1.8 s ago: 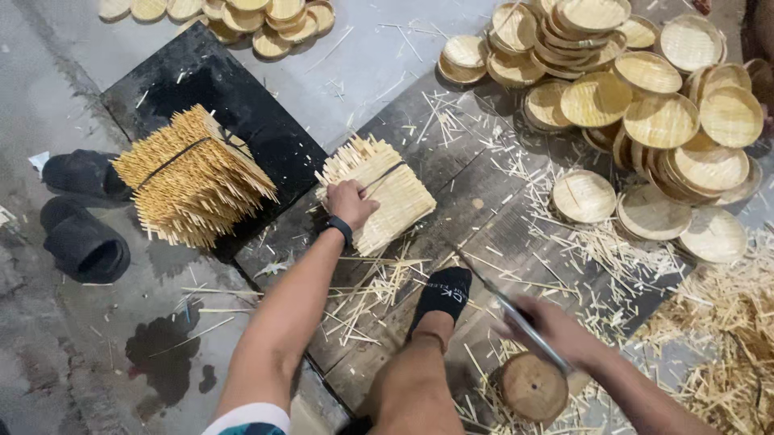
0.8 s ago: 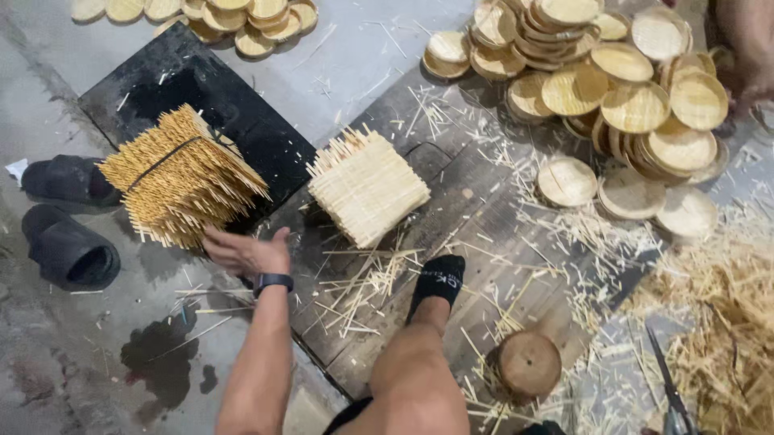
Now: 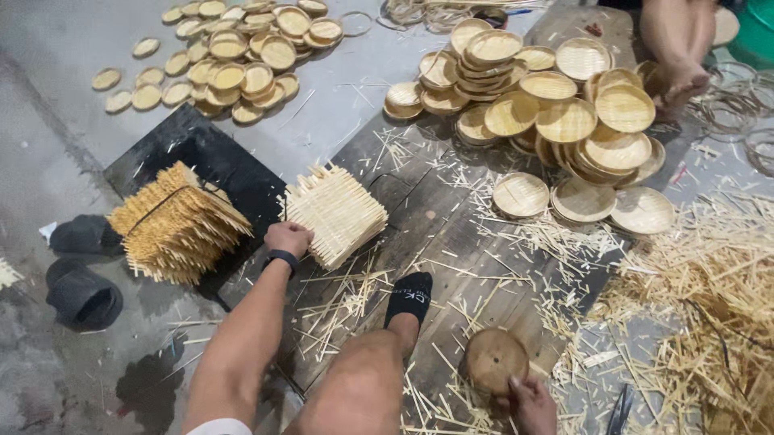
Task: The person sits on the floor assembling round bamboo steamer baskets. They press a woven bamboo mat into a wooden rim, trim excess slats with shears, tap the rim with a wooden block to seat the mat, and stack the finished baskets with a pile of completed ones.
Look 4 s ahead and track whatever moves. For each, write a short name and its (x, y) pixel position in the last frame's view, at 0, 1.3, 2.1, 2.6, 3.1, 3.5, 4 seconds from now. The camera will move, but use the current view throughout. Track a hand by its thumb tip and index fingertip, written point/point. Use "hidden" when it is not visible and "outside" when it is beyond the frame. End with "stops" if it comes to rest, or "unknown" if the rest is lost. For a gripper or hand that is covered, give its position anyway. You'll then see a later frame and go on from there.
woven bamboo mat: hidden (543, 379) (500, 381) outside stops
woven bamboo mat: (333, 213) (467, 290) (446, 265) stops
left hand: (313, 229)/(304, 232) (413, 278)/(400, 274) (444, 354)/(435, 347) (464, 322)/(445, 299) (446, 307)/(436, 292) (408, 302)/(407, 290) (391, 301)/(389, 289)
right hand: (511, 376)/(511, 374) (543, 412)/(542, 412) (506, 393)/(519, 394) outside outside outside outside

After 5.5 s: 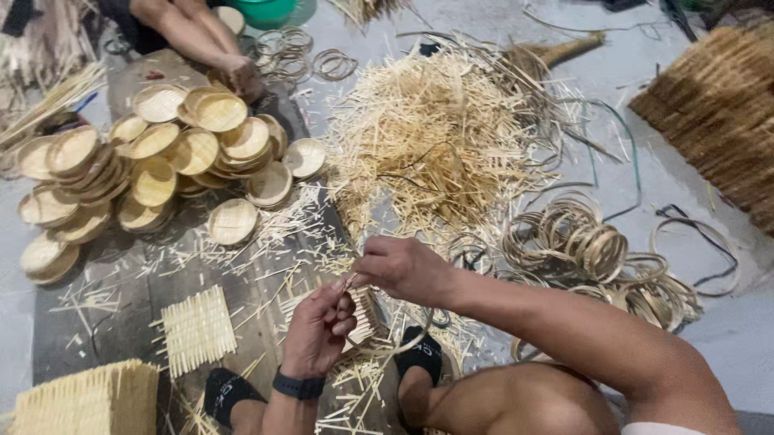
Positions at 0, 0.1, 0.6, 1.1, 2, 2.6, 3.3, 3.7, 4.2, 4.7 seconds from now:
thin bamboo rim: (389, 317) (379, 322) (361, 335) (329, 296) (334, 294) (347, 331) (345, 328) (347, 324) (349, 330) (352, 316)
left hand: (334, 280)/(342, 288) (320, 275)/(337, 289) (285, 263)/(312, 302) (284, 265)/(288, 279) (294, 284)/(296, 290) (315, 336)/(312, 334) (316, 333)/(309, 332) (319, 328)/(313, 326) (313, 314)/(310, 310) (329, 291)/(332, 292)
right hand: (357, 285)/(359, 270) (344, 284)/(347, 278) (316, 299)/(334, 297) (359, 242)/(354, 262) (366, 280)/(363, 276) (370, 314)/(372, 307) (368, 309)/(371, 304) (369, 307)/(371, 303) (368, 306)/(375, 307) (352, 346)/(357, 361)

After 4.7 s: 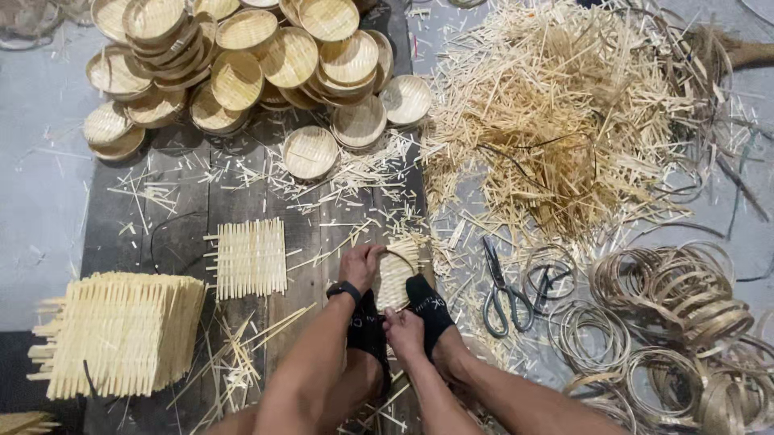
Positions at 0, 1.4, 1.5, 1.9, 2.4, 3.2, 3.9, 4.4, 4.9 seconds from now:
large metal shears: (501, 290) (501, 290) (501, 290) (501, 290) (494, 288) (454, 298) (448, 283) (454, 288) (464, 290)
round wooden block with handle: hidden hidden hidden (390, 262) (374, 282) (396, 289) (407, 291) (406, 290) (401, 291)
woven bamboo mat: (395, 275) (383, 280) (389, 278) (399, 256) hidden hidden hidden hidden hidden
left hand: (380, 249)/(381, 250) (362, 252)/(351, 267) (373, 247)/(348, 244) (387, 282)/(389, 266) (400, 293)/(378, 270) (412, 307)/(391, 273) (413, 309)/(411, 277) (400, 307)/(400, 275) (419, 315)/(410, 279)
right hand: (385, 308)/(385, 323) (372, 249)/(383, 251) (401, 228)/(402, 226) (532, 284)/(536, 282) (492, 325)/(509, 300) (464, 308)/(475, 293) (466, 303)/(479, 282) (473, 301)/(483, 289) (474, 300)/(488, 289)

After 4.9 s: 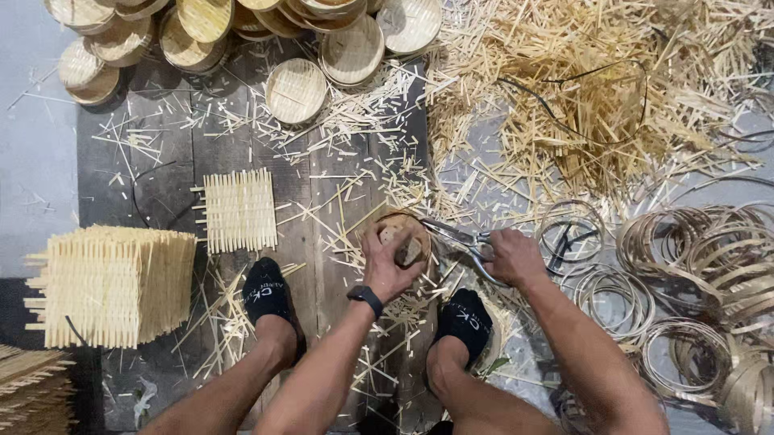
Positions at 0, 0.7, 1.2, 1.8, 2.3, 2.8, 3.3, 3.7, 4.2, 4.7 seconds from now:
large metal shears: (466, 244) (464, 248) (457, 242) (447, 238) (488, 215) stops
round wooden block with handle: (400, 243) (398, 240) (398, 242) (397, 248) (406, 262) (412, 276) (409, 274) (414, 265) (430, 272) (428, 266)
left hand: (418, 267)/(410, 230) (408, 260)/(392, 219) (403, 264)/(409, 231) (409, 274)/(420, 254) (390, 231)/(382, 216) (403, 247)/(399, 241) (389, 282)/(394, 277) (392, 264)/(392, 257) (375, 224)/(379, 232) (379, 217)/(383, 216)
right hand: (479, 254)/(495, 243) (474, 255)/(489, 249) (473, 257)/(487, 242) (465, 252)/(481, 236) (484, 255)/(503, 238) (433, 256)/(434, 259) (438, 280)/(436, 281) (443, 263)/(440, 271) (438, 266)/(442, 272) (442, 261)/(433, 252)

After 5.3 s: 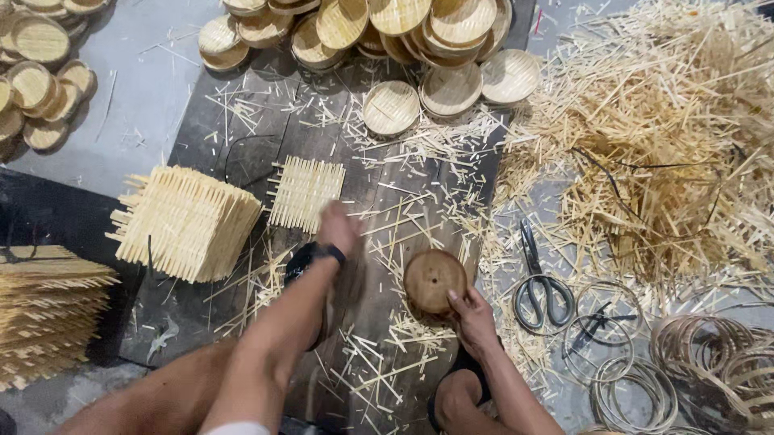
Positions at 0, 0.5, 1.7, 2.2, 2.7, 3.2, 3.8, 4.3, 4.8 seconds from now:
woven bamboo mat: (306, 195) (319, 173) (448, 302) stops
thin bamboo rim: (597, 350) (597, 350) (602, 365) (584, 381) (613, 424) outside (491, 306) (476, 278) (441, 286)
left hand: (364, 220)/(343, 203) (333, 201)/(331, 183) (371, 269)/(357, 249) (406, 266)/(406, 252) (512, 276)/(525, 271) (479, 226)/(480, 288) (411, 194)/(425, 209) (419, 208)/(411, 223) (406, 261)/(404, 255)
right hand: (451, 293)/(450, 281) (469, 294)/(461, 290) (583, 339)/(597, 339) (544, 344)/(547, 347) (509, 345)/(533, 318) (483, 299)/(481, 292) (546, 236)/(510, 238) (490, 256)/(477, 254) (466, 281)/(473, 275)

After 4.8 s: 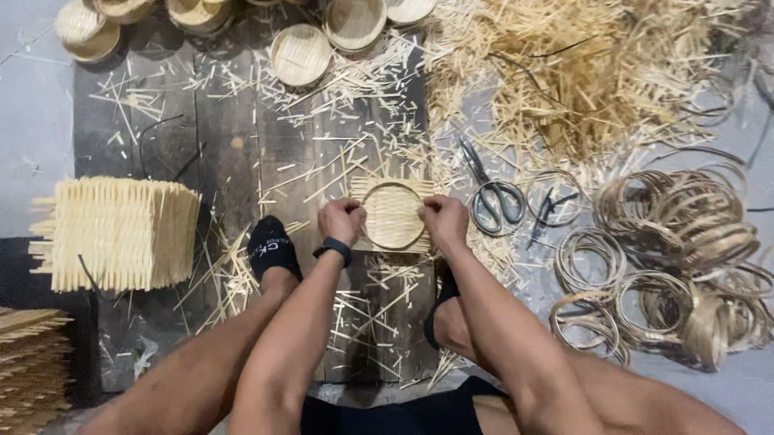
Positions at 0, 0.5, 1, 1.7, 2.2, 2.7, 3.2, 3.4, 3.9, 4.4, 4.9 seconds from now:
large metal shears: (487, 187) (487, 187) (487, 187) (487, 187) (487, 187) (487, 187) (487, 187) (487, 187) (487, 187) (507, 181) (488, 210)
round wooden block with handle: hidden hidden hidden hidden hidden hidden (389, 209) (392, 214) (400, 216) (401, 218) (413, 213)
woven bamboo mat: (392, 214) (392, 214) (392, 214) (401, 213) (402, 214) (407, 218) hidden hidden hidden hidden hidden
thin bamboo rim: (497, 208) (497, 208) (497, 208) (497, 208) (497, 208) (497, 208) (497, 208) (497, 208) (506, 216) (574, 188) (574, 188)
left hand: (360, 209)/(357, 205) (360, 208)/(357, 202) (365, 211)/(361, 207) (402, 191)/(400, 184) (406, 190)/(398, 193) (411, 199)/(402, 191) (389, 250)/(396, 242) (402, 239)/(391, 208) (419, 234)/(417, 208) (419, 232)/(394, 199) (424, 235)/(405, 192)
right hand: (421, 210)/(426, 203) (420, 209)/(425, 203) (424, 213)/(430, 208) (389, 247)/(387, 261) (414, 236)/(410, 246) (424, 209)/(429, 213) (517, 211)/(522, 211) (485, 249)/(493, 239) (505, 255)/(502, 248) (489, 232)/(511, 219) (480, 249)/(499, 238)

